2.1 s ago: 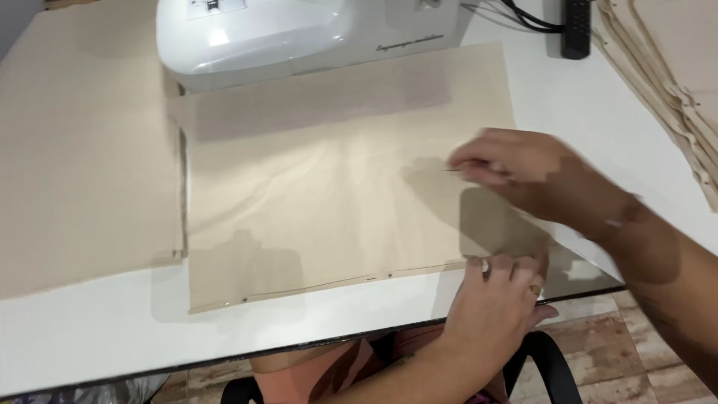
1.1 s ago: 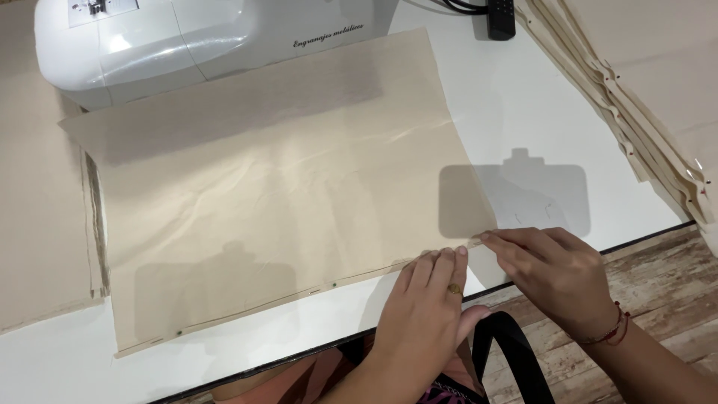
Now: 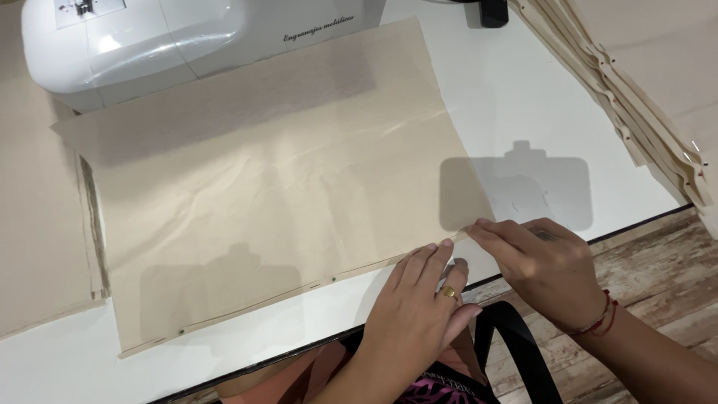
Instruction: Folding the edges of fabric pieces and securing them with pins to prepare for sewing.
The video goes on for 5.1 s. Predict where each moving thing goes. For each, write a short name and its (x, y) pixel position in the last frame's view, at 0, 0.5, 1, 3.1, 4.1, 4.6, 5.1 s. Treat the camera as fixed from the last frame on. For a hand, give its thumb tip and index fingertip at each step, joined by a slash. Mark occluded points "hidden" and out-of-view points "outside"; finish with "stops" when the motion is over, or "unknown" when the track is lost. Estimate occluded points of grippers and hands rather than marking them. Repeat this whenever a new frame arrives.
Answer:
beige fabric piece: (36, 185) (36, 185) (36, 185) (36, 185) outside stops
single sewing pin: (464, 230) (463, 235) (450, 236) hidden hidden hidden hidden
left hand: (478, 308)/(460, 268) (481, 305)/(450, 286) (483, 315)/(438, 300) unknown
right hand: (497, 229)/(470, 226) (483, 226)/(468, 230) (469, 233)/(460, 233) unknown

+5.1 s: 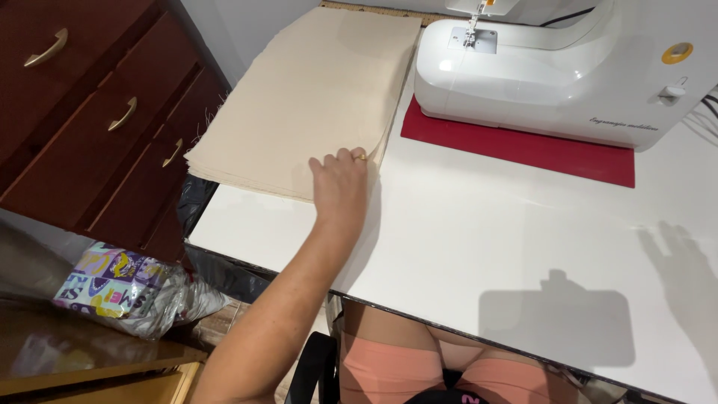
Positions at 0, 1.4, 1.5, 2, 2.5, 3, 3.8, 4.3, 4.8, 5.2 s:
beige fabric piece: (314, 99) (565, 212) stops
bunch of three colored-head pins: hidden hidden hidden hidden hidden hidden outside outside (601, 119) (561, 225)
left hand: (348, 185)/(350, 164) (415, 268)/(427, 244) (417, 271)/(429, 245) (421, 268)/(420, 238) (417, 265)/(415, 241) (416, 266)/(414, 243) (416, 266)/(414, 243) (417, 266)/(415, 243) (417, 266)/(415, 244) (416, 265)/(416, 251)

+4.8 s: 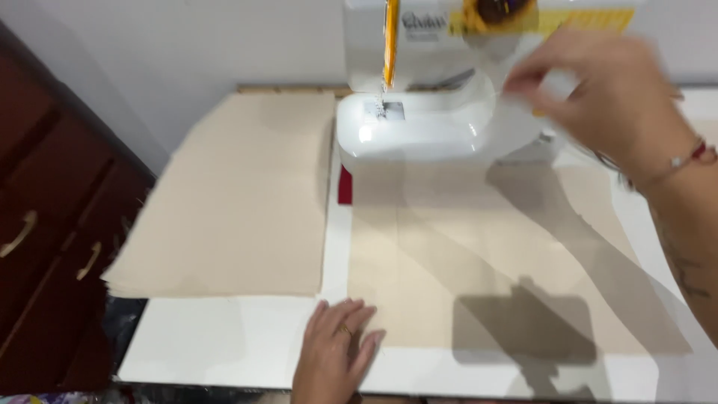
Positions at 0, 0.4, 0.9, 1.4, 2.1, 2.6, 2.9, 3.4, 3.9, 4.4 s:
beige fabric piece: (496, 249) (496, 249) (496, 249) (476, 244) (475, 246) (478, 247) stops
bunch of three colored-head pins: (499, 164) (494, 256) stops
left hand: (379, 332)/(372, 308) (377, 332)/(374, 317) (350, 333)/(361, 306) (373, 357)/(365, 330) (358, 333)/(355, 333) (360, 328)/(350, 339) (361, 329)/(351, 336) (346, 335)/(349, 318) (386, 374)/(367, 336) (404, 392)/(380, 333)
right hand: (517, 94)/(509, 95) (499, 249)/(498, 256) (442, 305)/(438, 301) (396, 339)/(396, 339) (388, 337)/(395, 334) (385, 334)/(398, 336) (384, 334)/(399, 336) (383, 335)/(401, 337) (385, 335)/(398, 335) (396, 339)/(409, 334)

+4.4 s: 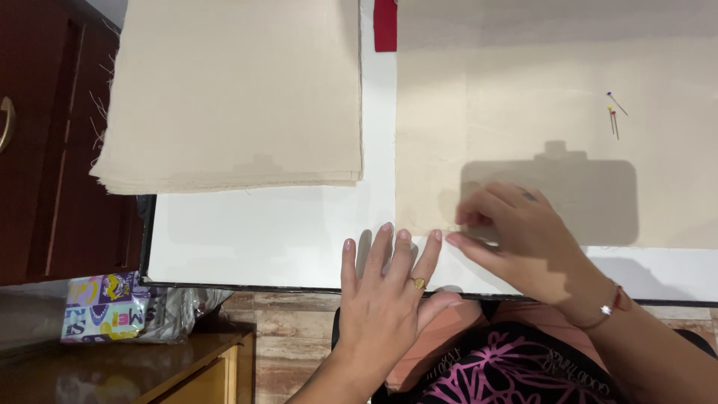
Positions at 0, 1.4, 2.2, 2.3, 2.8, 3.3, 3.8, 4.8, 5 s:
beige fabric piece: (600, 108) (614, 107) (628, 101) (629, 101) (628, 100) (625, 99) (622, 96) (615, 97) (613, 100)
left hand: (465, 297)/(436, 232) (515, 318)/(485, 236) (527, 297)/(517, 233) (526, 297)/(519, 233) (545, 311)/(523, 233) (574, 327)/(546, 235) (591, 342)/(545, 236) (593, 313)/(572, 233) (599, 314)/(585, 235)
right hand: (454, 236)/(471, 230) (508, 240)/(522, 236) (540, 231)/(558, 237) (541, 230)/(561, 236) (549, 240)/(563, 239) (550, 231)/(562, 235) (574, 238)/(581, 238) (587, 235)/(600, 237) (588, 238)/(602, 236)

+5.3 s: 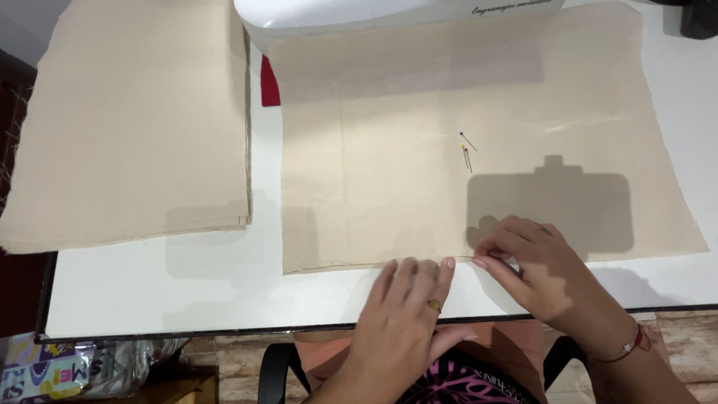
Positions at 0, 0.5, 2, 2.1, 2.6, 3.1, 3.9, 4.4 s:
left hand: (477, 332)/(450, 258) (489, 333)/(465, 256) (538, 334)/(511, 256) (538, 332)/(517, 257) (548, 337)/(522, 254) (565, 326)/(537, 255) (594, 329)/(567, 250) (611, 325)/(587, 250)
right hand: (482, 261)/(481, 260) (479, 261)/(486, 258) (522, 257)/(531, 258) (528, 259)/(538, 258) (538, 254)/(549, 253) (557, 251)/(571, 251) (581, 247)/(590, 247) (609, 250)/(614, 249)

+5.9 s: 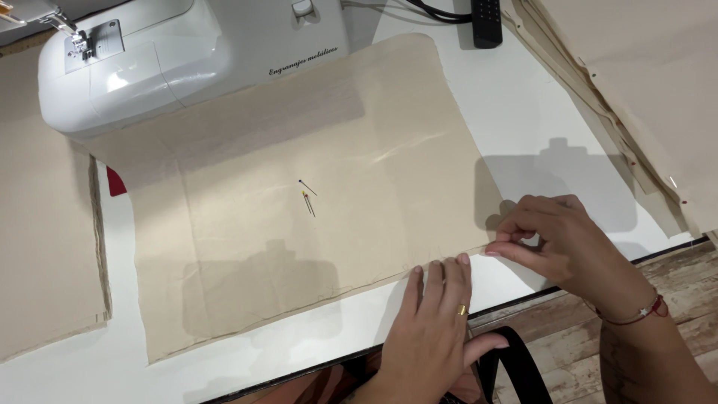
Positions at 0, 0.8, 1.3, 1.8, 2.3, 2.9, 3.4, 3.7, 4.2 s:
beige fabric piece: (303, 189) (303, 187) (303, 190) (303, 190) (302, 191) (302, 192) (303, 192) (305, 194) (246, 220)
left hand: (511, 345)/(461, 256) (530, 331)/(482, 246) (534, 324)/(490, 244) (539, 326)/(497, 241) (535, 326)/(497, 240) (535, 321)/(495, 243) (538, 316)/(504, 237) (543, 326)/(504, 241) outside/(281, 380)
right hand: (492, 254)/(505, 248) (511, 240)/(519, 245) (508, 243)/(527, 242) (520, 227)/(530, 228) (516, 244)/(520, 239) (515, 242)/(519, 238) (517, 239)/(523, 229) (531, 233)/(526, 215) (453, 254)/(446, 240)

